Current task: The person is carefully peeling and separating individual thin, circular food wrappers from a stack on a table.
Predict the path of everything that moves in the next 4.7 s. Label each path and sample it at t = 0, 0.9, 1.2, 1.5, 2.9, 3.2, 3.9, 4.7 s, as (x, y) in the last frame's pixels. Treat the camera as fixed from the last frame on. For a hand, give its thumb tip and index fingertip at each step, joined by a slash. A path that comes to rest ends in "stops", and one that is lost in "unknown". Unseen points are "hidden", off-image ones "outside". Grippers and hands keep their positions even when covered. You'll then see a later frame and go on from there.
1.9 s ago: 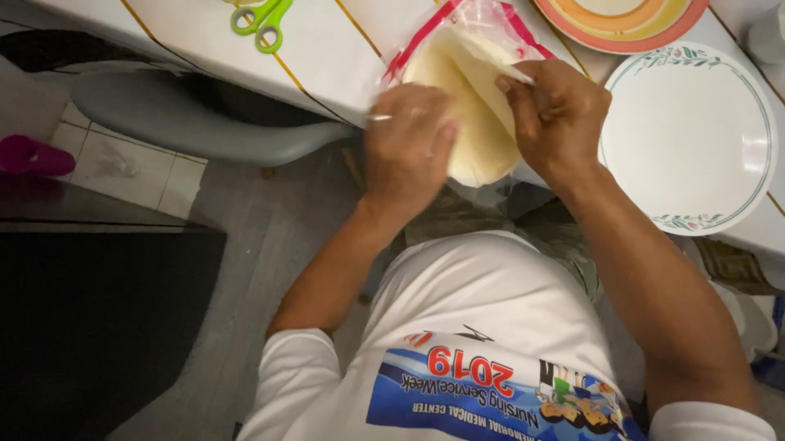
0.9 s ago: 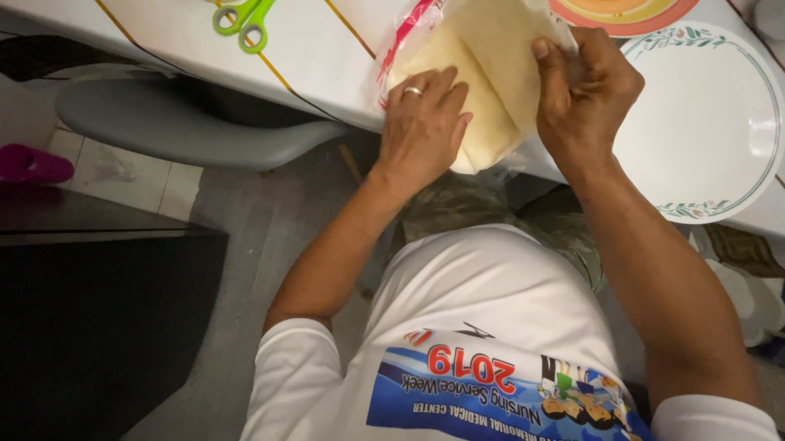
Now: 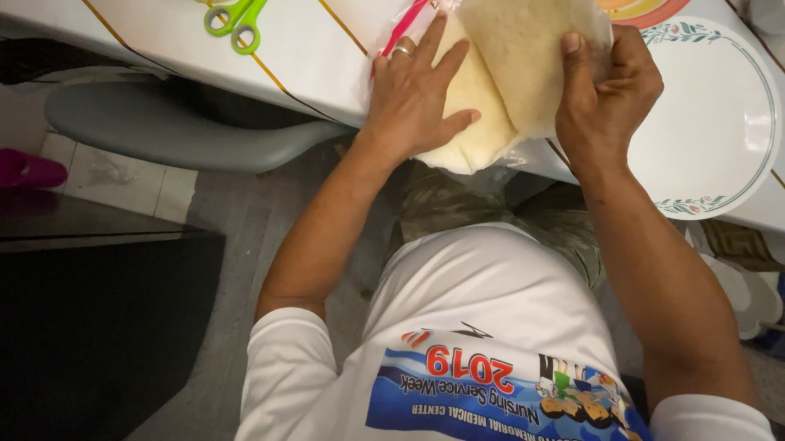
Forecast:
stack of round pale wrappers: (451, 96) (463, 99) (466, 94) (467, 92) (465, 91) (467, 91) stops
thin round wrapper sheets: (534, 59) (477, 73) (478, 63) (519, 46) (592, 63) (601, 63) (625, 65) (651, 61)
left hand: (475, 117)/(463, 45) (472, 108)/(447, 55) (467, 98)/(454, 64) (480, 101)/(454, 45) (484, 100)/(473, 38) stops
right hand: (574, 32)/(585, 64) (490, 137)/(482, 101) (487, 126)/(468, 78) (559, 50)/(569, 83) (633, 49)/(628, 83) (642, 53)/(637, 82) (666, 60)/(667, 59) (694, 64)/(696, 51)

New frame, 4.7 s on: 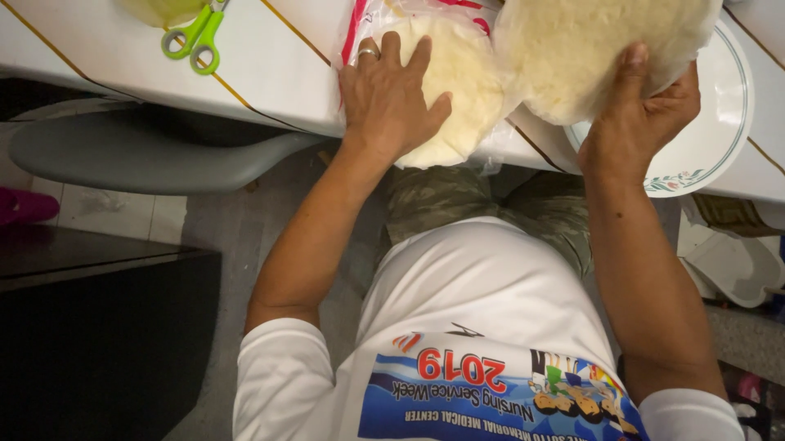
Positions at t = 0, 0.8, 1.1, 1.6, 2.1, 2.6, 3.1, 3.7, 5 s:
stack of round pale wrappers: (432, 91) (421, 89) (420, 89) (419, 91) (421, 86) (412, 79) (434, 76) stops
thin round wrapper sheets: (599, 47) (595, 65) (585, 65) (602, 102) (619, 120) (646, 123) (640, 118) (599, 133) (515, 25)
left hand: (448, 95)/(424, 38) (474, 105)/(480, 57) (474, 104)/(493, 59) (472, 102)/(484, 62) (468, 93)/(478, 50) (462, 74)/(463, 29) (514, 111)/(521, 72) (509, 137)/(512, 94) (508, 35)/(495, 25)
right hand: (639, 46)/(642, 32) (602, 83)/(650, 47) (665, 34)/(616, 1) (637, 105)/(653, 95) (645, 140)/(661, 124) (667, 158)/(697, 141) (671, 163)/(691, 109) (639, 154)/(640, 128) (606, 86)/(647, 51)

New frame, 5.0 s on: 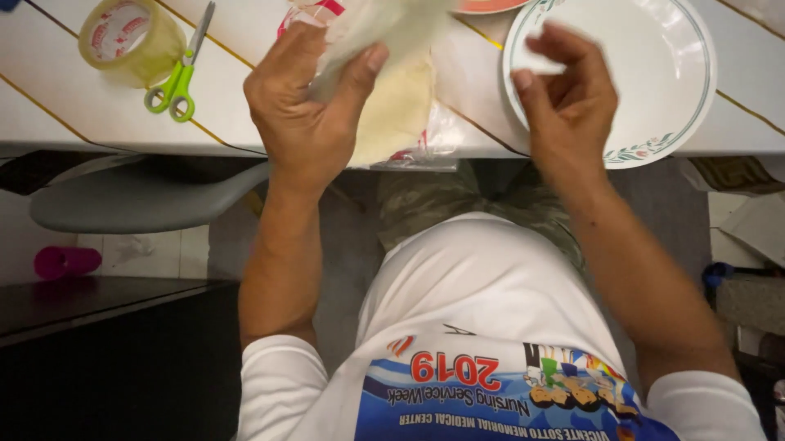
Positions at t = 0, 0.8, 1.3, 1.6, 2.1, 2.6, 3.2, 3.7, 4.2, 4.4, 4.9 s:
thin round wrapper sheets: (383, 34) (419, 94) (421, 99) (420, 98) (419, 99) (415, 100) (407, 102) (370, 123) (386, 142) stops
left hand: (377, 44)/(366, 38) (465, 168)/(448, 131) (458, 160)/(450, 126) (453, 149)/(452, 119) (435, 128)/(439, 102) (446, 128)/(440, 123) (421, 122)/(410, 136) (347, 181)/(306, 168) (370, 189)/(353, 174) (370, 189)/(353, 174) (357, 180)/(350, 173)
right hand: (519, 70)/(547, 30) (485, 135)/(470, 123) (476, 143)/(468, 131) (478, 145)/(471, 135) (474, 142)/(477, 138) (471, 152)/(475, 148) (429, 146)/(424, 115) (393, 154)/(395, 156) (396, 185)/(389, 179) (392, 178)/(387, 176) (397, 168)/(396, 170)

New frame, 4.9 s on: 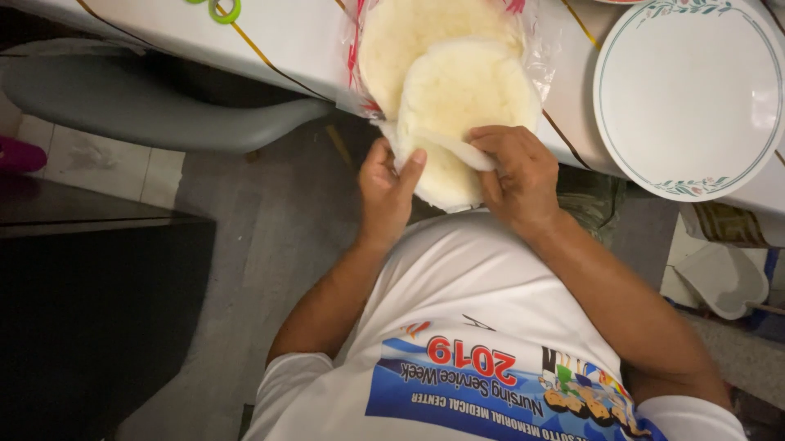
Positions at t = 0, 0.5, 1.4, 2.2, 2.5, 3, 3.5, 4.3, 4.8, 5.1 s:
thin round wrapper sheets: (466, 119) (474, 125) (476, 131) (475, 134) (479, 129) (480, 140) (481, 140) (487, 141) (480, 149) (480, 150)
left hand: (421, 149)/(411, 139) (425, 153)/(414, 166) (435, 137)/(422, 135) (421, 132)/(410, 140) (426, 136)/(417, 146) (430, 140)/(422, 145) (442, 139)/(428, 135) (447, 146)/(436, 169) (439, 144)/(435, 163) (438, 145)/(435, 162)
right hand: (474, 148)/(474, 150) (461, 155)/(462, 150) (469, 153)/(477, 151) (479, 154)/(484, 152) (472, 158)/(486, 140) (476, 145)/(481, 149) (477, 150)/(483, 153) (464, 151)/(475, 139) (483, 148)/(481, 145) (492, 144)/(490, 143)

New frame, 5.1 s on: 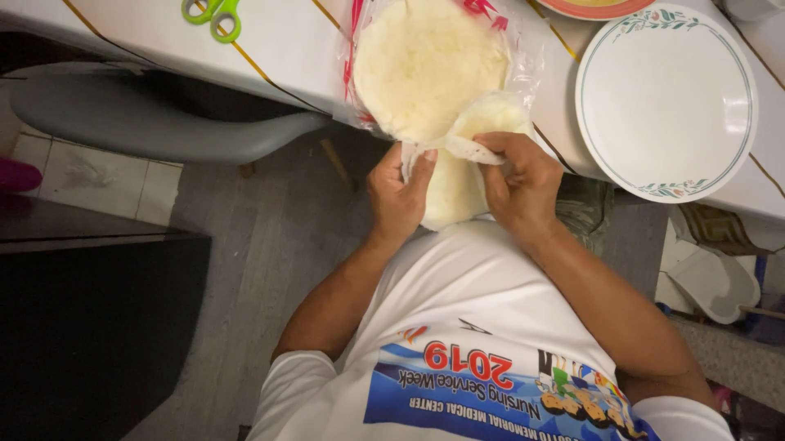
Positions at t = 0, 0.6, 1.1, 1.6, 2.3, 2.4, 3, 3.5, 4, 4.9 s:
left hand: (429, 151)/(427, 167) (453, 150)/(447, 153) (436, 147)/(439, 150) (458, 153)/(445, 137) (443, 141)/(439, 148) (440, 141)/(437, 148) (428, 138)/(427, 144) (437, 140)/(433, 146) (454, 137)/(441, 133) (444, 139)/(433, 144)
right hand: (480, 149)/(479, 147) (475, 144)/(468, 139) (482, 147)/(479, 142) (480, 147)/(478, 146) (485, 144)/(486, 144) (486, 144)/(485, 143) (498, 139)/(496, 136) (463, 154)/(488, 134) (481, 144)/(499, 143) (497, 147)/(508, 150)

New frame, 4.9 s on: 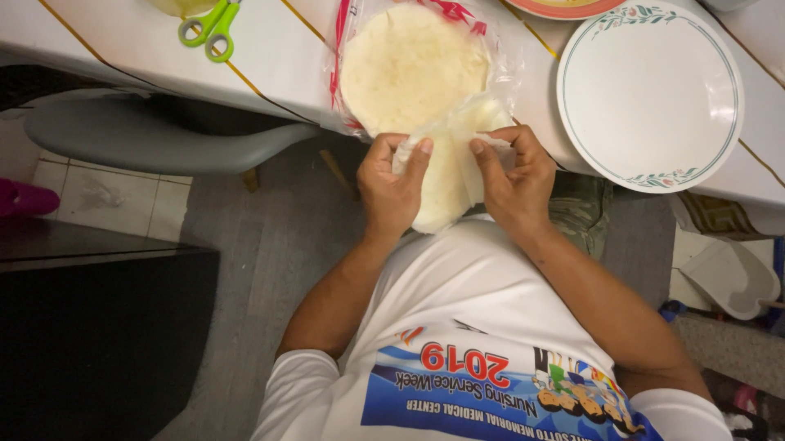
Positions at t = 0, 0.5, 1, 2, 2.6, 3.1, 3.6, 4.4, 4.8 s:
thin round wrapper sheets: (453, 157) (451, 154) (455, 158) (453, 170) (451, 166) (456, 158) (459, 155) (460, 150) (462, 144)
left hand: (424, 142)/(415, 147) (435, 145)/(414, 130) (440, 132)/(437, 131) (437, 137)/(437, 141) (422, 131)/(420, 139) (413, 125)/(413, 135) (404, 123)/(401, 133) (390, 119)/(393, 131) (382, 118)/(384, 131)
right hand: (477, 147)/(488, 149) (477, 140)/(486, 147) (466, 152)/(474, 147) (461, 150)/(472, 151) (481, 133)/(487, 144) (500, 125)/(502, 136) (512, 114)/(513, 126) (527, 110)/(528, 126) (533, 105)/(534, 124)

